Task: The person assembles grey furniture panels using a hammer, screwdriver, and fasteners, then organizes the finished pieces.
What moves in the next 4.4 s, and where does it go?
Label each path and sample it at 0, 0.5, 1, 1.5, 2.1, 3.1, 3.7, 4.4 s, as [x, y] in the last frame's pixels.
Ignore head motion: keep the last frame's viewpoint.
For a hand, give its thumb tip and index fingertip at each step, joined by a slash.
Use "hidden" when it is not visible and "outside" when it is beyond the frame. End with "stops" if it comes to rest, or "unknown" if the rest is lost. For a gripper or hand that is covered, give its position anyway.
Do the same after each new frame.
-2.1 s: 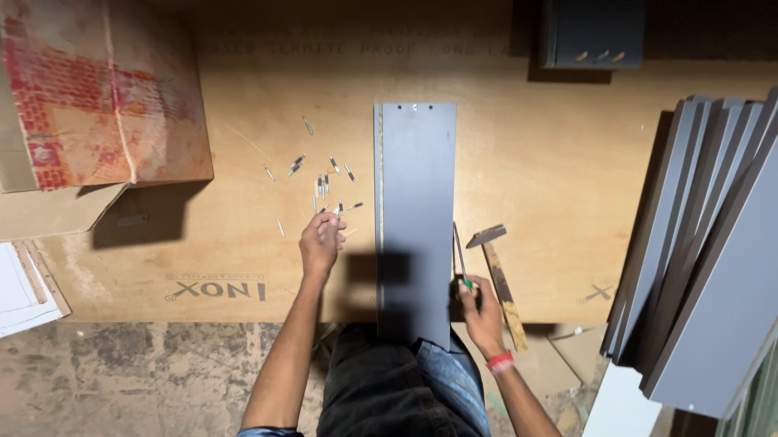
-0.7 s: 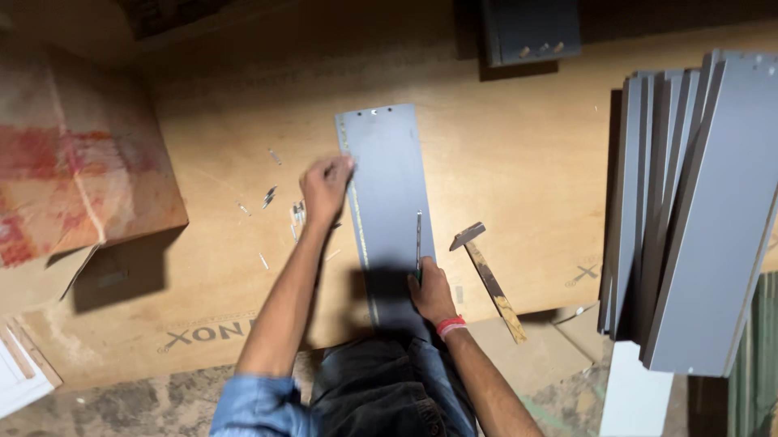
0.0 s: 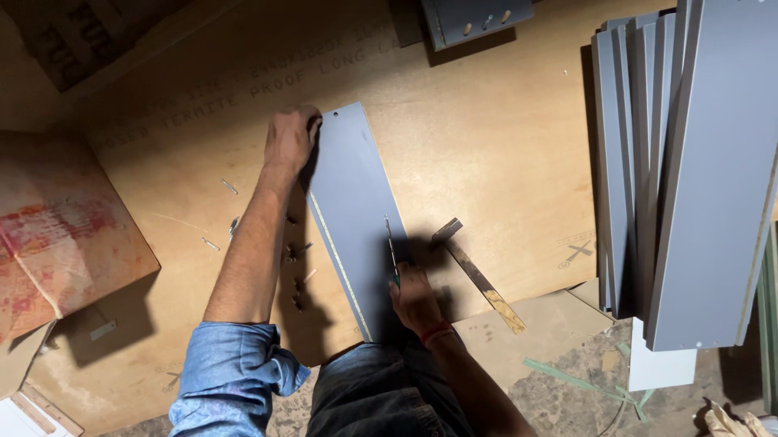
green-handled screwdriver: [395, 267] [397, 262] [394, 261] [389, 259] [379, 264] [379, 264] [364, 198] [266, 101]
left hand: [318, 120]/[317, 114] [323, 117]/[317, 108] [315, 117]/[317, 102] [315, 113]/[311, 95] [316, 110]/[308, 90] [321, 110]/[303, 79] [315, 106]/[309, 85] [322, 108]/[326, 102]
right hand: [392, 283]/[396, 270] [394, 280]/[396, 270] [392, 276]/[396, 271] [388, 276]/[399, 271] [319, 105]/[317, 97] [325, 119]/[346, 125] [392, 211]/[393, 195] [291, 90]/[254, 72]

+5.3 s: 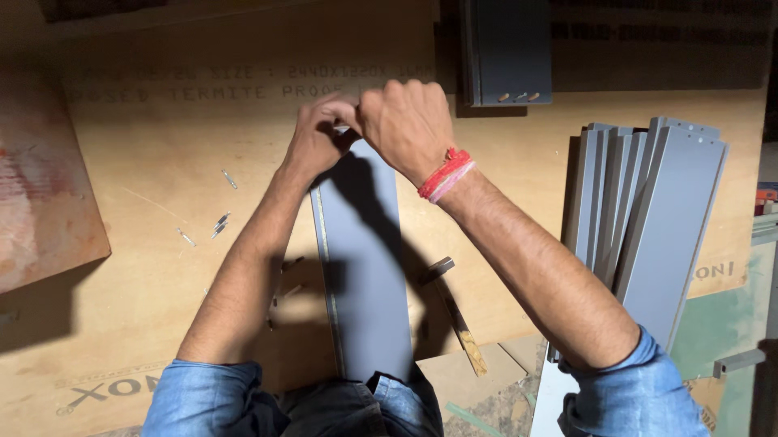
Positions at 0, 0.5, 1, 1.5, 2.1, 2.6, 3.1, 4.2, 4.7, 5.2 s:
green-handled screwdriver: [345, 124] [366, 116] [364, 113] [375, 103] [363, 97] [366, 112] [339, 99] [388, 120] [397, 135] [468, 225]
left hand: [353, 133]/[357, 122] [371, 128]/[375, 98] [362, 126]/[385, 95] [376, 112]/[398, 93] [385, 110]/[388, 91] [372, 125]/[391, 110] [372, 106]/[381, 101] [381, 130]/[395, 123] [349, 203]/[347, 190] [256, 253]/[239, 247]
right hand: [335, 107]/[382, 112] [363, 110]/[398, 113] [373, 104]/[397, 94] [392, 110]/[417, 90] [377, 103]/[397, 82] [397, 111]/[406, 95] [352, 91]/[390, 72] [425, 142]/[418, 128] [412, 130]/[419, 140] [473, 248]/[487, 236]

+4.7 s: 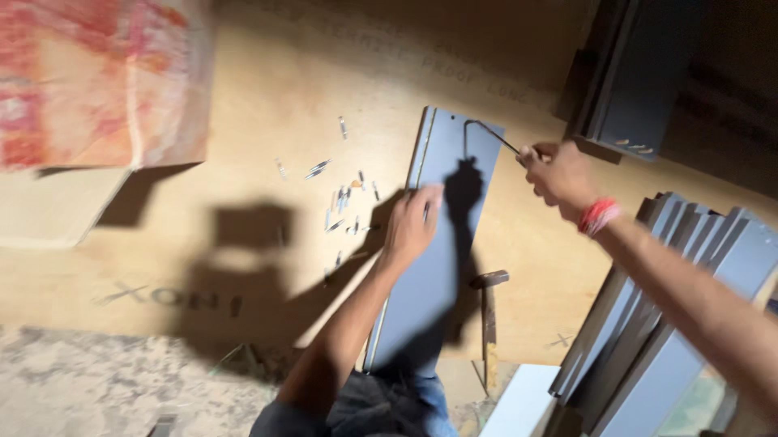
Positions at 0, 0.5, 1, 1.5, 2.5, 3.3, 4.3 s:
green-handled screwdriver: [518, 153] [526, 256] [564, 269] stops
wooden-handled hammer: [490, 328] [490, 328] [496, 340] [515, 426] outside outside outside
small wooden dowel: hidden hidden [354, 254] [396, 364] [407, 336] [403, 337] [401, 331]
left hand: [433, 202]/[436, 190] [325, 224]/[311, 214] [359, 268]/[364, 265] [409, 368]/[408, 370] [409, 346]/[416, 342] stops
right hand: [521, 153]/[519, 163] [514, 278]/[531, 272] [473, 336]/[490, 336] [483, 407]/[487, 405] outside [447, 432]/[454, 424] [443, 420]/[449, 412]

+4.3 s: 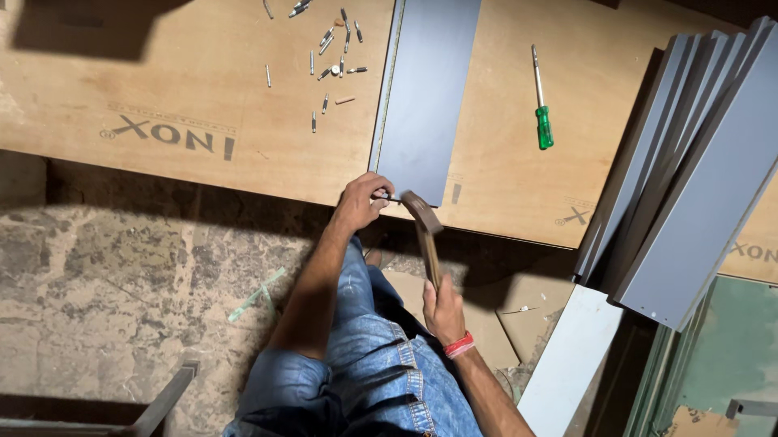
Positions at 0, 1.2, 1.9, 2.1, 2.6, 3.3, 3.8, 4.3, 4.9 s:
wooden-handled hammer: [429, 249] [413, 243] [409, 247] [432, 253] [494, 280] [490, 284] [465, 260] [454, 255] [459, 250]
small wooden dowel: [344, 100] [344, 100] [344, 100] [344, 100] [346, 107] [409, 198] stops
left hand: [381, 201]/[390, 191] [368, 201]/[378, 177] [375, 208]/[380, 186] [381, 208]/[385, 197] [348, 105]/[342, 99] [409, 197]/[406, 193] [410, 202]/[411, 201] [412, 200]/[413, 185] [406, 197]/[408, 185]
right hand: [426, 283]/[433, 278] [422, 277]/[431, 276] [415, 283]/[425, 283] [427, 292]/[435, 293] [479, 307]/[475, 321] [485, 313]/[485, 317] [467, 292]/[469, 297] [457, 287]/[461, 289] [462, 284]/[465, 289]

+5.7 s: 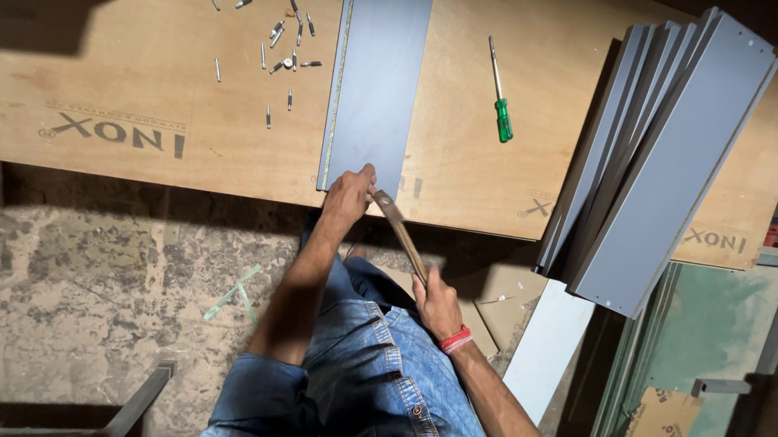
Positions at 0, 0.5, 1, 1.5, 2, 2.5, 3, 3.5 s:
grey furniture panel: [378, 75] [378, 75] [378, 75] [378, 75] [378, 75] [365, 103] [369, 108] [344, 211]
wooden-handled hammer: [405, 240] [407, 233] [427, 243] [406, 243] [373, 233] [265, 188] [230, 166] [208, 156]
left hand: [362, 189]/[370, 181] [348, 208]/[369, 164] [343, 210]/[366, 164] [342, 217]/[363, 171] [341, 308]/[333, 276] [242, 173]/[236, 180] [224, 161]/[225, 156] [412, 231]/[463, 178]
right hand: [415, 279]/[427, 270] [413, 268]/[424, 267] [421, 275]/[429, 271] [414, 279]/[425, 276] [379, 293]/[382, 286] [339, 218]/[363, 222] [352, 225]/[368, 236] [409, 329]/[426, 342]

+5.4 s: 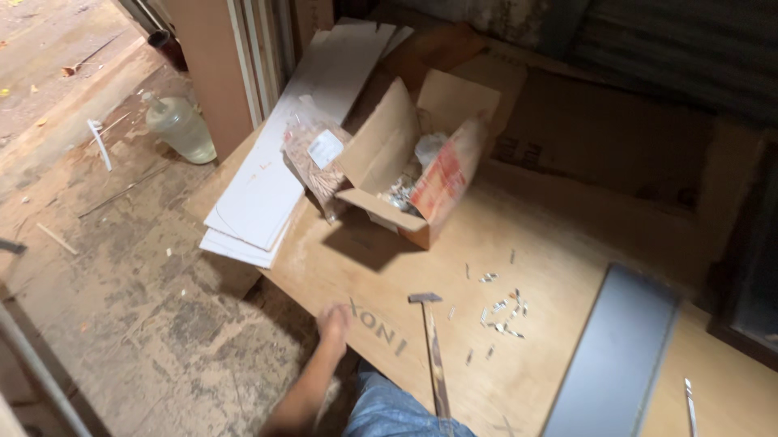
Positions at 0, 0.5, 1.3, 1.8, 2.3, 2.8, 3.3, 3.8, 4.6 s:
wooden-handled hammer: [434, 352] [434, 352] [434, 352] [434, 352] [434, 352] [434, 352] [434, 352] [427, 335] outside
handful of wooden dowels: hidden hidden [301, 129] [258, 86] [321, 222] [425, 316] [457, 290] stops
left hand: [339, 302]/[345, 300] [279, 116]/[284, 115] [299, 113]/[303, 111] [257, 71]/[257, 66] [307, 194]/[319, 193] [427, 297]/[432, 297] [454, 286]/[455, 281] [453, 281]/[449, 284] [495, 377]/[490, 372]

